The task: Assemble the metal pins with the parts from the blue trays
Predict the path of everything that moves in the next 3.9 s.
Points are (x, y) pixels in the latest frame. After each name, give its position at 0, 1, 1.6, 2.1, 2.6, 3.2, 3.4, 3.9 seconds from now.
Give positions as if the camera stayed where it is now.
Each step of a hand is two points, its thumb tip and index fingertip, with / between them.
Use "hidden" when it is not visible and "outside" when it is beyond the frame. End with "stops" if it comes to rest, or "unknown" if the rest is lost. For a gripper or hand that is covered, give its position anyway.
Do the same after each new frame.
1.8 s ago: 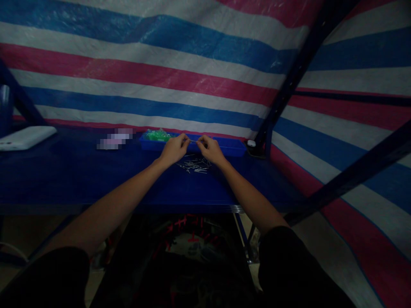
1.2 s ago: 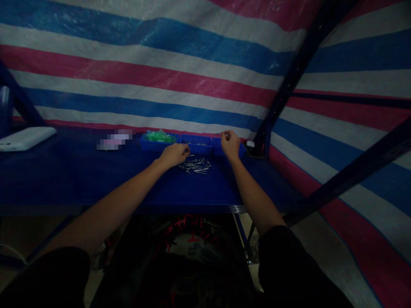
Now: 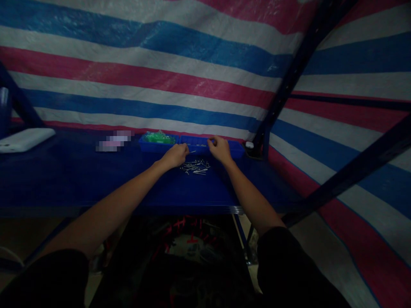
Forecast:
right hand: (209, 141)/(208, 141) (195, 148)/(196, 151) (198, 149)/(196, 149) (197, 148)/(196, 150) (197, 147)/(197, 152) (196, 147)/(194, 147) (197, 147)/(193, 146) (197, 148)/(195, 150)

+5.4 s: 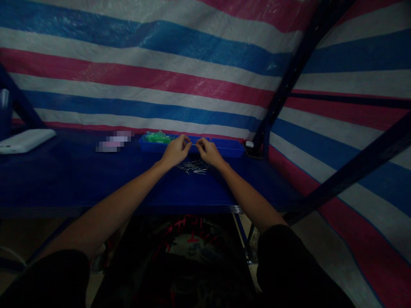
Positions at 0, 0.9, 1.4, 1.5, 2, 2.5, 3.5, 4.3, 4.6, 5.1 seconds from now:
thin metal pin: (194, 144) (195, 146) (192, 145) (193, 144) (193, 144) (192, 150) (193, 150) (190, 152) stops
left hand: (190, 144)/(190, 142) (191, 144)/(189, 147) (190, 143)/(189, 146) (190, 142)/(190, 143) (190, 145)/(190, 146) (190, 147)/(187, 154) (190, 150)/(189, 153) (187, 152)/(185, 159) (187, 152)/(188, 156) (186, 155)/(187, 154)

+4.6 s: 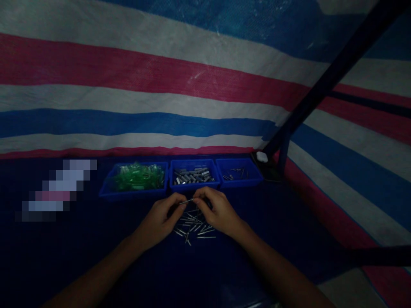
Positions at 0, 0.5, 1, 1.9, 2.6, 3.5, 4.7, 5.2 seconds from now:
thin metal pin: (188, 201) (187, 204) (189, 208) (226, 173) hidden hidden hidden hidden
left hand: (185, 205)/(187, 207) (184, 210)/(185, 203) (183, 211)/(183, 211) (178, 215)/(180, 219) (177, 210)/(179, 216) (177, 211)/(179, 217) (182, 233)/(181, 234) (181, 218)/(182, 221)
right hand: (194, 199)/(193, 201) (196, 199)/(194, 205) (192, 209)/(191, 208) (226, 172)/(223, 171) (206, 174)/(204, 179) (194, 168)/(191, 169) (201, 222)/(196, 223) (192, 228)/(191, 222)

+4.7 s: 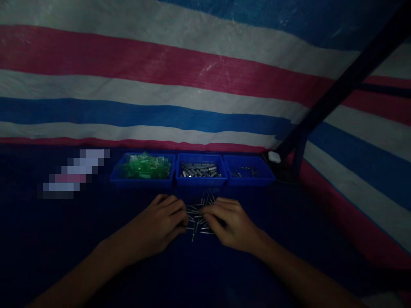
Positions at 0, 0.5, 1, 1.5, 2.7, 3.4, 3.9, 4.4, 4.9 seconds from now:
thin metal pin: (195, 213) (191, 212) (195, 192) (198, 192) (198, 195) (251, 172) hidden hidden hidden
thin metal pin: hidden hidden hidden hidden hidden (189, 224) (193, 209) (196, 201) (199, 202)
left hand: (185, 226)/(185, 227) (186, 210)/(187, 213) (189, 191)/(188, 188) (194, 196)/(196, 197) (193, 203)/(195, 199) (185, 225)/(185, 221) (187, 208)/(187, 210) (187, 199)/(187, 202) (193, 207)/(194, 204)
right hand: (206, 216)/(200, 216) (197, 221)/(196, 215) (199, 192)/(198, 194) (201, 191)/(204, 200) (202, 201)/(199, 199) (255, 170)/(252, 167) (245, 173)/(240, 171) (202, 207)/(200, 196) (204, 206)/(204, 201)

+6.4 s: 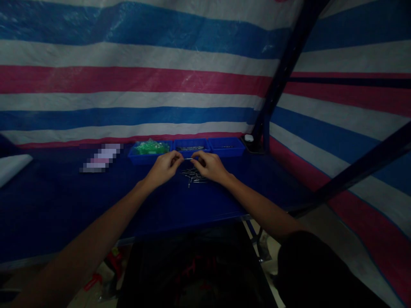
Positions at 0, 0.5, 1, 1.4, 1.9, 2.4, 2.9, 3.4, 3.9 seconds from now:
thin metal pin: (187, 159) (189, 159) (209, 148) (215, 144) hidden hidden hidden hidden hidden
thin metal pin: hidden hidden hidden hidden hidden (189, 168) (188, 159) stops
left hand: (183, 159)/(182, 162) (185, 161)/(185, 162) (181, 168)/(184, 167) (183, 168)/(185, 167) (186, 170)/(187, 170) (184, 167)/(186, 169) (183, 158)/(182, 161) (183, 158)/(183, 159) (186, 166)/(186, 168)
right hand: (192, 161)/(192, 159) (194, 159)/(192, 158) (208, 148)/(207, 147) (216, 145)/(215, 144) (219, 145)/(217, 144) (198, 161)/(197, 161) (193, 162)/(194, 162) (193, 161)/(193, 157) (195, 158)/(194, 159)

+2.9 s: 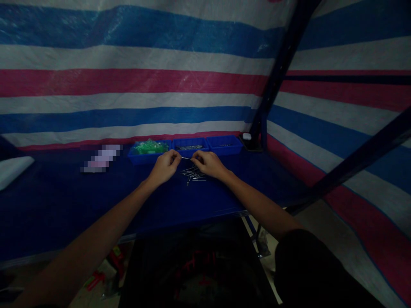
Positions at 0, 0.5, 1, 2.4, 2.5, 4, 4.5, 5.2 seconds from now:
left hand: (181, 157)/(180, 160) (182, 157)/(181, 158) (184, 165)/(185, 167) (184, 163)/(184, 160) (185, 163)/(184, 161) (184, 159)/(183, 160) (187, 162)/(186, 165) (182, 161)/(182, 164)
right hand: (192, 160)/(193, 161) (192, 160)/(191, 156) (193, 157)/(193, 157) (192, 161)/(191, 160) (192, 159)/(191, 159) (190, 159)/(190, 156) (197, 154)/(195, 152) (192, 157)/(193, 155)

